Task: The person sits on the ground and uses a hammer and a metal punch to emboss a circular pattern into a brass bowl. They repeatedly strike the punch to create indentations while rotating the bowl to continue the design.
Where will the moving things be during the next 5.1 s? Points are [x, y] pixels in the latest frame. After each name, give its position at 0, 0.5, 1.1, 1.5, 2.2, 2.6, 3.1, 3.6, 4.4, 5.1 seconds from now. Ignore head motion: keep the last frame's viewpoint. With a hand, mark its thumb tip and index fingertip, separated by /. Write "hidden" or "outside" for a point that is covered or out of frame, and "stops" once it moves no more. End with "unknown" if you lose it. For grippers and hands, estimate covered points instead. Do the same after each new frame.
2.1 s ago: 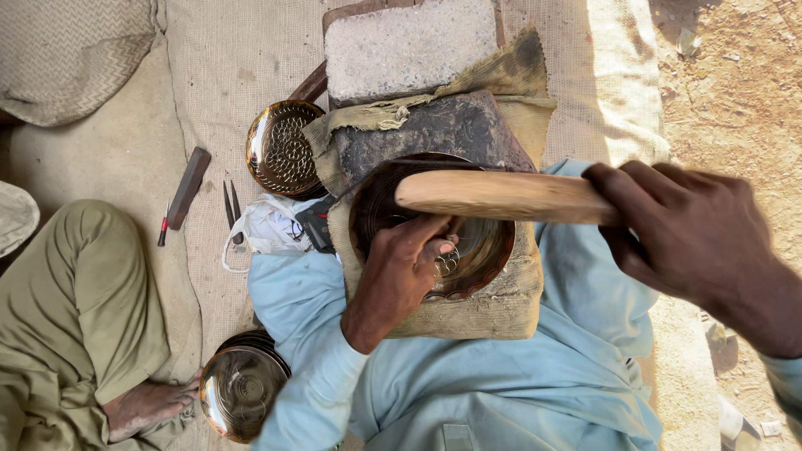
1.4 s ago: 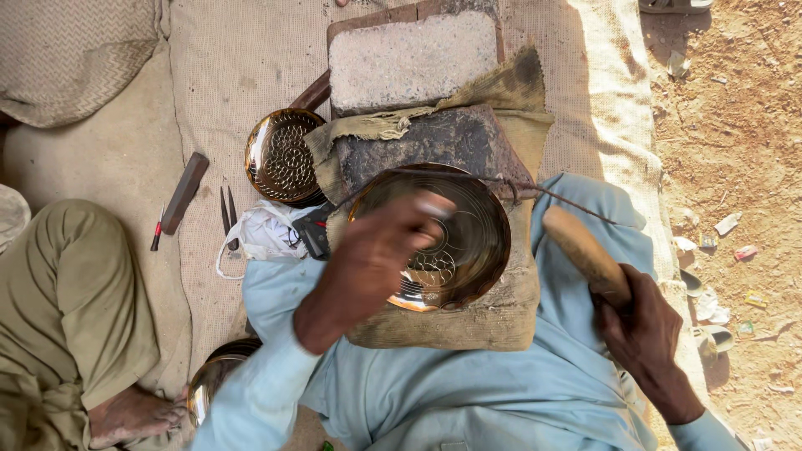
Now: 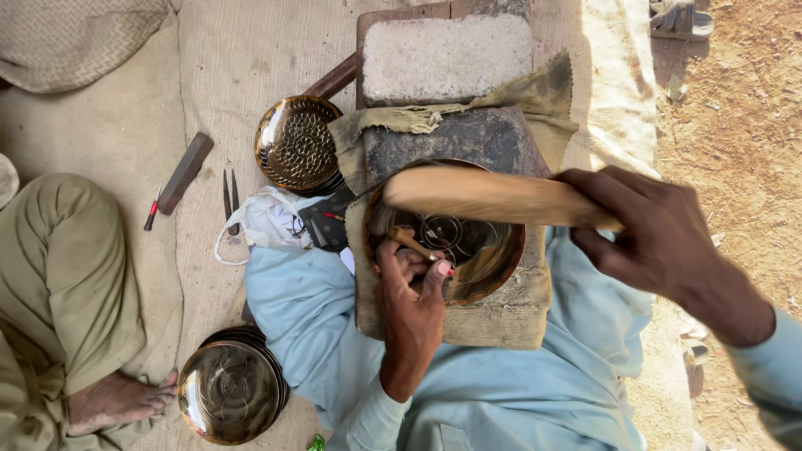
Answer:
wooden mallet stick: [501, 199] [397, 177] [573, 216] [591, 282] [642, 253] [564, 240] [475, 180] [477, 192] [613, 285] [639, 282]
small punch with red tip: [417, 248] [423, 244] [486, 237] [508, 255] [508, 255] [484, 236] [419, 246] [443, 239] [511, 259] [517, 260]
left hand: [447, 261]/[417, 242] [448, 259]/[417, 232] [471, 260]/[485, 216] [487, 280]/[529, 239] [481, 274]/[525, 236] [466, 254]/[482, 216] [447, 254]/[411, 234] [455, 251]/[443, 228] [487, 276]/[532, 239] [479, 269]/[538, 244]
right hand: [573, 224]/[561, 175] [529, 182]/[495, 152] [625, 260]/[630, 220] [607, 317]/[625, 285] [614, 283]/[633, 250] [600, 276]/[612, 240] [561, 187]/[550, 144] [584, 182]/[575, 154] [625, 310]/[646, 286] [610, 295]/[641, 275]

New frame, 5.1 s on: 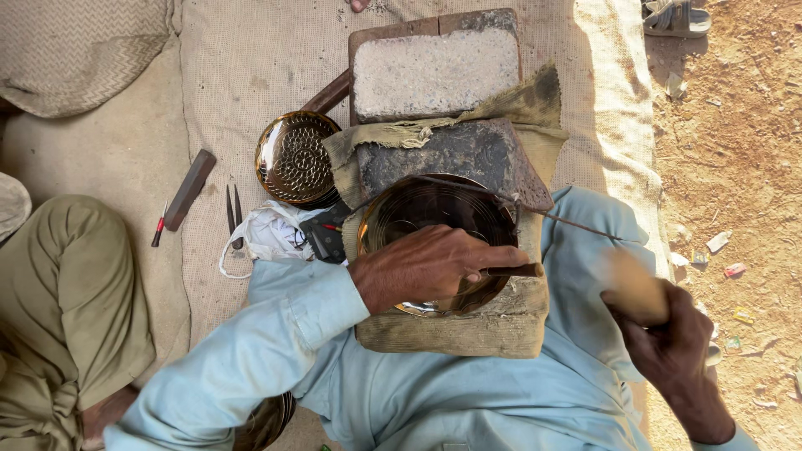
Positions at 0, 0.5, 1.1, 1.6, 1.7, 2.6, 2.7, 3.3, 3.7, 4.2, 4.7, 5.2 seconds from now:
wooden mallet stick: [635, 288] [534, 215] [409, 197] [498, 209] [534, 173] [631, 283] [639, 303] [666, 324] [662, 232] [514, 205] [430, 186] [538, 205]
small punch with red tip: [511, 271] [473, 240] [416, 250] [445, 247] [443, 240] [504, 262] [509, 270] [514, 280] [499, 247] [414, 241] [422, 240] [454, 233]
left hand: [474, 280]/[531, 254] [461, 262]/[472, 221] [443, 254]/[417, 241] [452, 255]/[444, 229] [452, 256]/[445, 225] [469, 282]/[518, 244] [467, 281]/[526, 252] [473, 273]/[539, 268] [473, 271]/[515, 234] [439, 251]/[423, 238] [440, 249]/[429, 244] [454, 248]/[458, 216]
right hand: [608, 301]/[638, 281] [596, 256]/[606, 212] [537, 205]/[517, 164] [585, 219]/[572, 171] [597, 229]/[589, 176] [616, 317]/[647, 283] [612, 320]/[650, 292] [605, 321]/[636, 304] [622, 281]/[645, 250] [598, 217]/[579, 175] [565, 177]/[536, 137] [640, 222]/[632, 177]

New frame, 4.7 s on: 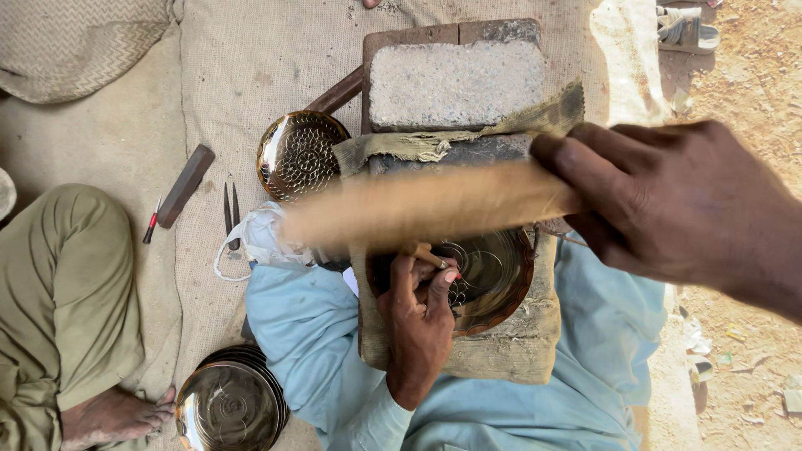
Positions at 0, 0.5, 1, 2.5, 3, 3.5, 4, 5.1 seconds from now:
wooden mallet stick: [445, 203] [554, 227] [640, 252] [504, 289] [582, 272] [634, 293] [573, 233] [454, 210]
small punch with red tip: [432, 258] [468, 254] [480, 256] [365, 241] [461, 277] [496, 285] [480, 270] [423, 266]
left hand: [451, 269]/[439, 263] [467, 270]/[474, 237] [463, 272]/[485, 237] [377, 268]/[360, 226] [452, 301]/[466, 253] [468, 306]/[507, 268] [459, 290]/[486, 246] [443, 285]/[409, 247]
right hand: [589, 204]/[561, 160] [660, 253]/[655, 206] [641, 289]/[674, 264] [527, 341]/[527, 312] [578, 324]/[601, 291] [594, 314]/[620, 297] [606, 276]/[622, 247] [557, 219]/[540, 183]

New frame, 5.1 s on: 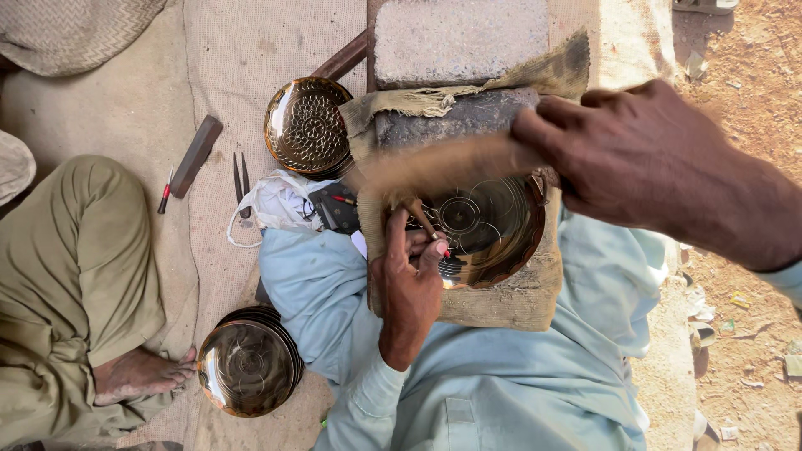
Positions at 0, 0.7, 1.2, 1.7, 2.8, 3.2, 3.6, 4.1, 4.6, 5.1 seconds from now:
wooden mallet stick: [457, 163] [487, 164] [492, 167] [570, 181] [590, 225] [569, 222] [583, 238] [663, 230] [520, 170] [457, 169]
small punch with red tip: [426, 223] [420, 233] [440, 228] [476, 216] [505, 232] [485, 231] [500, 234] [506, 238] [445, 211] [411, 227]
left hand: [446, 241]/[413, 204] [449, 244]/[409, 217] [456, 242]/[423, 202] [469, 245]/[476, 191] [479, 255]/[519, 213] [470, 251]/[500, 203] [475, 256]/[512, 218] [468, 253]/[518, 220] [445, 235]/[439, 188] [438, 237]/[406, 218]
right hand: [560, 167]/[544, 132] [558, 170]/[531, 124] [558, 173]/[538, 132] [627, 224]/[629, 186] [611, 257]/[638, 231] [605, 256]/[624, 216] [599, 278]/[618, 245] [609, 268]/[638, 242] [595, 196]/[582, 136] [534, 181]/[500, 121]

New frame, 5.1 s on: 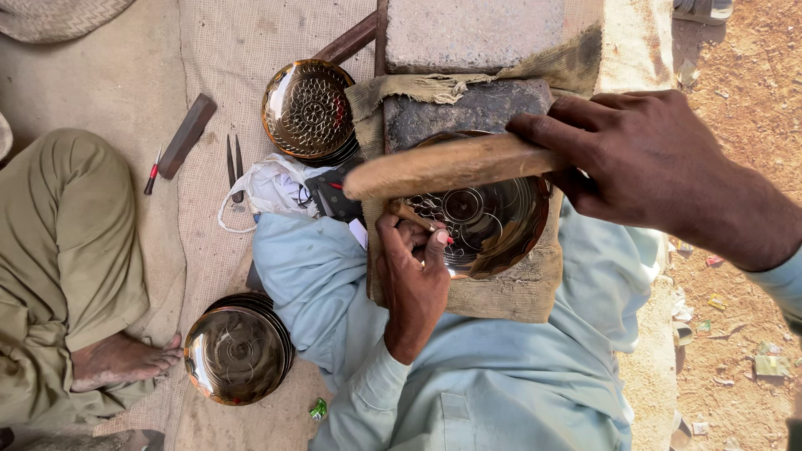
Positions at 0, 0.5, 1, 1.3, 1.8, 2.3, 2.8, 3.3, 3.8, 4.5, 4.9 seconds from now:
wooden mallet stick: [470, 162] [434, 137] [532, 178] [609, 180] [577, 201] [557, 160] [583, 153] [482, 160] [481, 175] [531, 180] [585, 237]
small punch with red tip: [419, 219] [425, 213] [468, 207] [499, 213] [439, 185] [476, 199] [490, 206] [439, 209] [447, 214] [463, 213] [509, 225]
left hand: [446, 231]/[414, 210] [449, 230]/[419, 199] [466, 228]/[467, 182] [477, 239]/[500, 193] [458, 219]/[449, 169] [473, 227]/[482, 171] [469, 228]/[497, 180] [455, 227]/[428, 189] [460, 227]/[439, 190] [468, 231]/[463, 185] [495, 241]/[526, 201]
right hand: [548, 177]/[517, 114] [552, 167]/[507, 120] [598, 214]/[593, 156] [595, 251]/[609, 200] [589, 260]/[619, 221] [594, 215]/[616, 176] [593, 228]/[605, 185] [583, 169]/[578, 134] [575, 185]/[558, 143] [621, 212]/[629, 182] [611, 277]/[641, 255]

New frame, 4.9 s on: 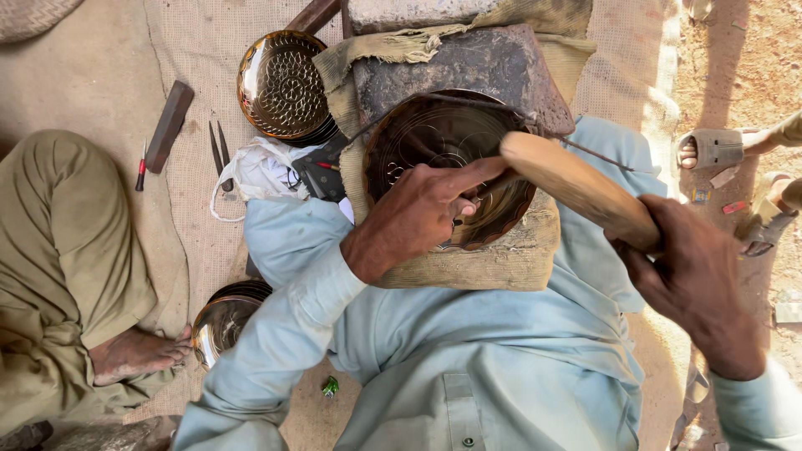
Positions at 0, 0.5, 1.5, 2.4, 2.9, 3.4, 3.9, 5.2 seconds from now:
wooden mallet stick: [583, 192] [584, 232] [484, 117] [439, 132] [512, 115] [574, 195] [622, 252] [402, 95]
small punch with red tip: [494, 187] [517, 219] [438, 173] [420, 184] [457, 162] [499, 191] [520, 231] [412, 183]
left hand: [480, 205]/[509, 157] [470, 213]/[531, 189] [446, 195]/[429, 144] [440, 194]/[402, 162] [456, 194]/[448, 136] [480, 211]/[515, 161] [475, 228]/[535, 210] [445, 199]/[409, 178]
right hand: [612, 233]/[644, 206] [596, 255]/[620, 241] [588, 122]/[573, 64] [531, 121]/[514, 79] [600, 153]/[602, 111] [595, 241]/[624, 210] [593, 253]/[621, 230] [540, 110]/[516, 60]

